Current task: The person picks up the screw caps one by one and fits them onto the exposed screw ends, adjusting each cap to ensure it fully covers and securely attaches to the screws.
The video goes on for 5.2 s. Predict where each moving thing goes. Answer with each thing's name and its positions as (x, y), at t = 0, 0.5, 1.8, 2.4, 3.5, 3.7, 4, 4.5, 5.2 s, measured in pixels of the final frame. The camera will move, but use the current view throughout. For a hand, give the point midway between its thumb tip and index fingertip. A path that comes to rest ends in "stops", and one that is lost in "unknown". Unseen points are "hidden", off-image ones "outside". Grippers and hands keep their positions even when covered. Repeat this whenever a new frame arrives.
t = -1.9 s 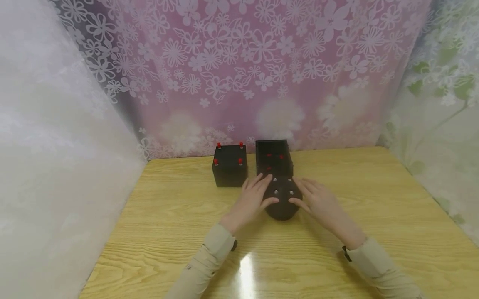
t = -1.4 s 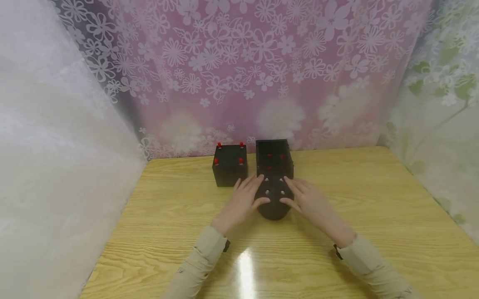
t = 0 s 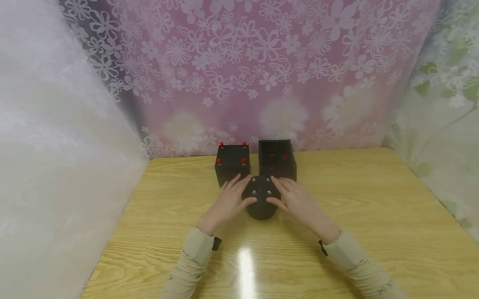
red screw cap: (272, 169) (272, 169) (272, 169) hidden hidden hidden (270, 159) (272, 157) (265, 159)
right hand: (274, 189) (272, 187) (276, 180) (274, 166) (276, 165) (273, 163) (273, 158) (275, 154) (270, 157)

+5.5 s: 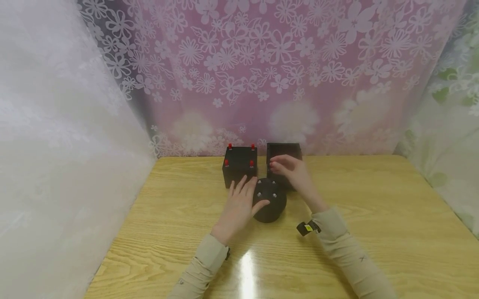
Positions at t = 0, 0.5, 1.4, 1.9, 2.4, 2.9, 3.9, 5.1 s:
red screw cap: (272, 164) (266, 168) (261, 175) (259, 178) stops
right hand: (277, 162) (272, 166) (265, 174) (264, 176) (264, 178) (264, 178) (281, 155) (285, 158)

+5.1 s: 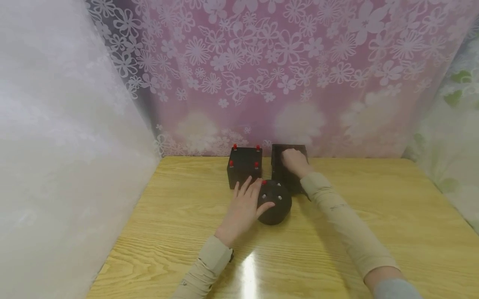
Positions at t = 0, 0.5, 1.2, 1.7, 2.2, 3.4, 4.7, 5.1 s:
red screw cap: hidden hidden hidden (280, 163) (282, 165) (286, 173) (281, 180) (280, 180)
right hand: (290, 160) (292, 163) (290, 164) (284, 164) (286, 164) (290, 171) (286, 178) (286, 178)

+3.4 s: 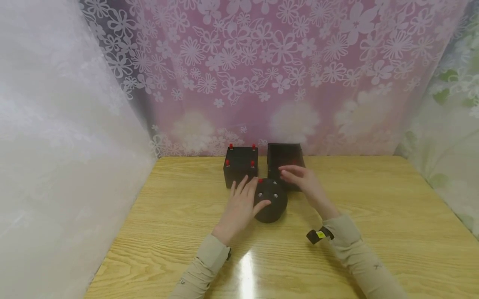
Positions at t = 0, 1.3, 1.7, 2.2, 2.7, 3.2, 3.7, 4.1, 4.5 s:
red screw cap: (281, 172) (276, 178) stops
right hand: (285, 170) (281, 176) (282, 177) (281, 178) (279, 180) (279, 180) (287, 170) (296, 161) (294, 149)

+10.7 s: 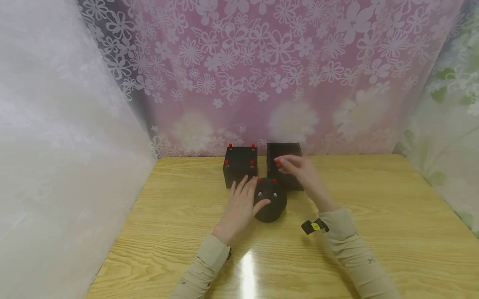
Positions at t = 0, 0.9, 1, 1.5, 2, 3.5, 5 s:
red screw cap: (278, 164) (263, 181) (260, 183) (260, 190) stops
right hand: (282, 160) (265, 179) (265, 182) (264, 189) (263, 194) (283, 160) (280, 181)

